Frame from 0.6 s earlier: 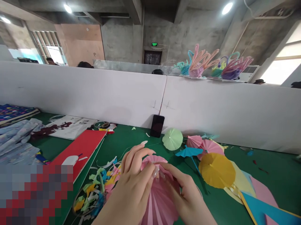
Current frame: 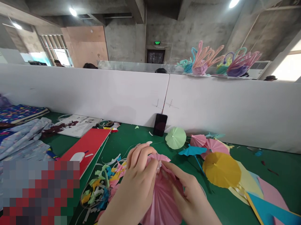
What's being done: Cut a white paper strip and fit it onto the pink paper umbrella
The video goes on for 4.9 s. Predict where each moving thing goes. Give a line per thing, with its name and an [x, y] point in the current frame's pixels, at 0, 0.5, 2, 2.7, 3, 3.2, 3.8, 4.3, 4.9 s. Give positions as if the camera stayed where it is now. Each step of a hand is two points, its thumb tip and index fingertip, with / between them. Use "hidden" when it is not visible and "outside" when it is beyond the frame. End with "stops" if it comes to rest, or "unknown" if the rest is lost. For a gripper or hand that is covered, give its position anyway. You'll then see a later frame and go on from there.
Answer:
large pink pleated paper umbrella canopy: [160, 197] [161, 197] [165, 185] [165, 190] [164, 201] [165, 202] [165, 204] [166, 207] [167, 220]
left hand: [147, 168]/[162, 171] [147, 164]/[159, 169] [159, 158]/[161, 166] [162, 159]/[150, 173] [163, 164]/[151, 158] [159, 167]/[159, 177] [160, 171]/[165, 181] [160, 173]/[167, 176] [162, 186]/[164, 200]
right hand: [169, 182]/[153, 165] [169, 181]/[154, 164] [171, 178]/[157, 162] [171, 181]/[157, 169] [174, 179]/[160, 178] [173, 181]/[164, 166] [172, 184]/[163, 170] [170, 185]/[167, 192] [173, 195]/[172, 206]

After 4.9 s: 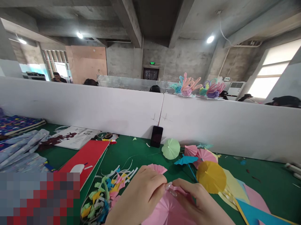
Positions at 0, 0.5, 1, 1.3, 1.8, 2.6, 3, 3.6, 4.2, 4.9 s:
large pink pleated paper umbrella canopy: [167, 209] outside outside outside outside outside outside outside outside outside
left hand: [162, 183]/[164, 194] [167, 208]/[169, 221] [137, 186]/[135, 181] [132, 189]/[131, 184] [140, 213]/[128, 219] outside outside [154, 212]/outside [160, 198]/[156, 210] [155, 198]/[155, 210]
right hand: [171, 190]/[170, 201] [172, 223]/outside outside outside outside outside outside outside [156, 216]/[162, 224] [156, 209]/[150, 217]

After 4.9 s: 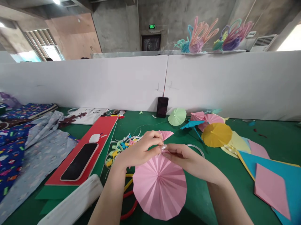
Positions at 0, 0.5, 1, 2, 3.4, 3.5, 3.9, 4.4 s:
large pink pleated paper umbrella canopy: [159, 181] [160, 177] [159, 174] [164, 164] [165, 170] [164, 168] [167, 168] [165, 171]
left hand: [161, 146]/[162, 154] [164, 147]/[164, 155] [162, 144]/[162, 152] [165, 139]/[166, 147] [159, 135]/[154, 146] [156, 132]/[153, 143] [164, 137]/[166, 157] [164, 137]/[165, 153]
right hand: [162, 152]/[158, 159] [165, 151]/[157, 152] [165, 150]/[156, 150] [168, 147]/[161, 146] [168, 145]/[165, 145] [169, 143]/[166, 151] [172, 145]/[163, 146] [169, 150]/[160, 145]

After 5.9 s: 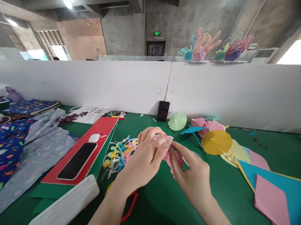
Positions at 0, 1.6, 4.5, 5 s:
large pink pleated paper umbrella canopy: [172, 159] [168, 178] [162, 172] [162, 172]
red and yellow handled scissors: [132, 196] [132, 196] hidden [149, 146]
thin roll of white tape: hidden hidden [201, 162] [180, 159]
left hand: [168, 141]/[168, 153] [160, 140]/[162, 144] unknown
right hand: [172, 151]/[167, 144] [170, 153]/[166, 152] [197, 166]/[195, 169] [183, 171]/[173, 180]

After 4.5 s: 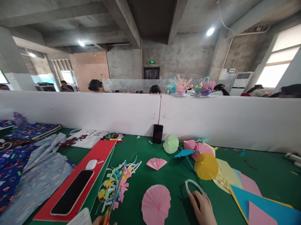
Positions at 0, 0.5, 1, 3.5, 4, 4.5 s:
red and yellow handled scissors: hidden [142, 175] [145, 158] hidden [129, 156] [126, 147]
thin roll of white tape: [195, 189] [170, 187] [161, 178] [161, 156] [160, 153] [159, 154]
right hand: [189, 194]/[189, 197] [170, 199]/[163, 210] [156, 190]/[149, 190] [160, 166]/[155, 170] [159, 158]/[159, 167] [163, 157]/[160, 164]

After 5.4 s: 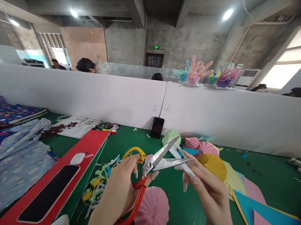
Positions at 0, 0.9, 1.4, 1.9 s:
thin roll of white tape: [184, 164] [181, 169] [194, 162] [190, 164]
left hand: [146, 174]/[143, 165] [149, 175]/[142, 178] [146, 176]/[143, 177] [148, 177]/[142, 180]
right hand: [189, 175]/[180, 176] [184, 176]/[181, 186] [196, 172]/[189, 178] [194, 173]/[186, 179]

